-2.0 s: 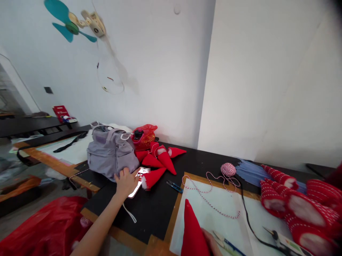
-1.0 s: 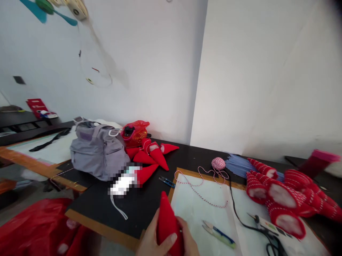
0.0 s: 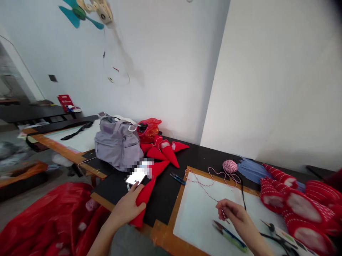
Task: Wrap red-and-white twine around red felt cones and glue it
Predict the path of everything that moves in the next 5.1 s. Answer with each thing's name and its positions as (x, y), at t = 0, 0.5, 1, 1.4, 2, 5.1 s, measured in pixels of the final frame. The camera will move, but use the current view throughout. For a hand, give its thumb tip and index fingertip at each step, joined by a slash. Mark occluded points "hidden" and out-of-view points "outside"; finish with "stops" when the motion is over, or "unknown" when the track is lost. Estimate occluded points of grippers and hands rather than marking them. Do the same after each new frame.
red felt cone: (143, 203) (141, 205) (178, 230) (192, 233) (201, 239) hidden
left hand: (141, 202)/(144, 187) (139, 207)/(143, 189) (175, 236)/(175, 207) (193, 235)/(192, 208) (201, 244)/(206, 216) unknown
right hand: (221, 204)/(216, 208) (224, 211)/(220, 211) (215, 214)/(209, 220) (228, 214)/(229, 223) (226, 212)/(231, 219) (224, 220)/(224, 228)

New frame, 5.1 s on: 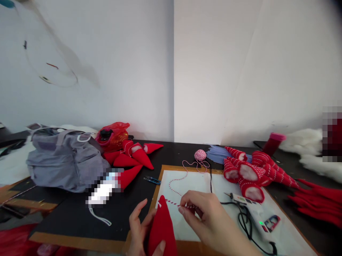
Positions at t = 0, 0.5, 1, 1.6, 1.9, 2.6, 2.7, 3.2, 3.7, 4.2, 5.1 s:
red felt cone: hidden (164, 223) (176, 219) (201, 207) (203, 215) (207, 220) (205, 220) (207, 223) (209, 224) (204, 224) (207, 227)
red-and-white twine: (174, 192) (180, 199) (188, 197) (190, 189) (192, 187) (195, 190) (195, 190) (194, 192) (193, 193) (193, 192) (192, 195)
right hand: (183, 208)/(183, 215) (174, 243)/(164, 244) unknown

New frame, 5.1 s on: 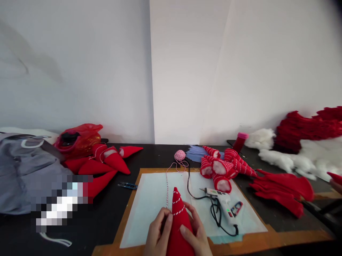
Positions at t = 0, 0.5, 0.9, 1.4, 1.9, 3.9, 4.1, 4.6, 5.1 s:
red felt cone: (179, 224) (180, 244) outside outside (196, 238) (205, 213) (208, 225) (203, 217) (204, 218)
red-and-white twine: (167, 196) (166, 207) (163, 224) (170, 213) (173, 203) (185, 212) (183, 198) (187, 207) (185, 209)
left hand: (173, 214)/(174, 224) (173, 235)/(174, 243) outside outside (185, 234)/(187, 245) (200, 246)/outside (194, 225)/(193, 237) outside (194, 249)/outside
right hand: (184, 227)/(183, 207) (185, 255)/(184, 225) outside/(188, 241) outside/(193, 243) (206, 241)/(196, 221) (214, 208)/(215, 195) (219, 218)/(214, 199) (211, 211)/(211, 197) (214, 213)/(214, 198)

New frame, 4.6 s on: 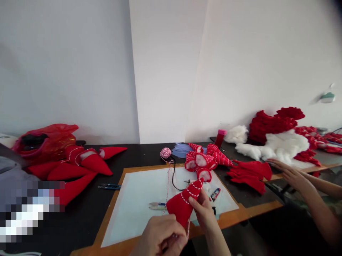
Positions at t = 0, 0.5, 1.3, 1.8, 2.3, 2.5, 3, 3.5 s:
red felt cone: (184, 203) (185, 204) (191, 185) (190, 193) (190, 203) (191, 207) (199, 209) (158, 213)
red-and-white twine: (167, 193) (166, 195) (159, 190) (155, 187) (152, 178) (160, 182) (166, 193) (166, 177)
left hand: (188, 235)/(188, 250) (173, 226)/(173, 238) unknown
right hand: (191, 196)/(192, 185) (193, 197)/(194, 186) (198, 182)/(202, 175) (196, 191)/(199, 181) (200, 196)/(197, 182) (203, 197)/(197, 183) (199, 183)/(192, 175) (181, 191)/(182, 188)

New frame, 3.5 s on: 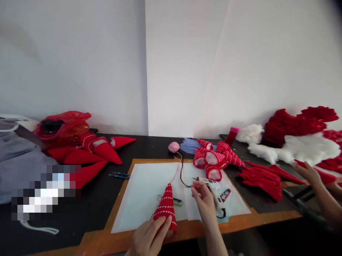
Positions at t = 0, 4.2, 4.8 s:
red felt cone: (166, 208) (186, 189) (189, 203)
red-and-white twine: (176, 173) (152, 203) (153, 178)
left hand: (164, 230)/(171, 221) (130, 190)/(134, 186) (134, 160)/(134, 158)
right hand: (190, 189)/(191, 185) (193, 176)/(193, 172) (201, 181)/(197, 175)

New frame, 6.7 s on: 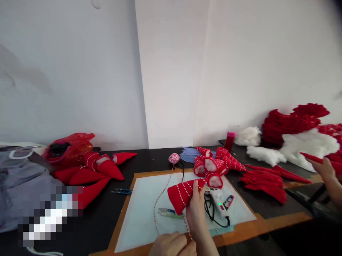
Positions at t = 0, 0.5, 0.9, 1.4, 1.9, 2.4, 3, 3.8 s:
red felt cone: (183, 202) (183, 203) (181, 213) (172, 222) (172, 223) (172, 222) stops
red-and-white twine: (164, 189) (164, 189) (158, 199) (155, 205) stops
white hot glue gun: (217, 198) (217, 198) (217, 198) (217, 198) (217, 198) (217, 198) (214, 197) outside

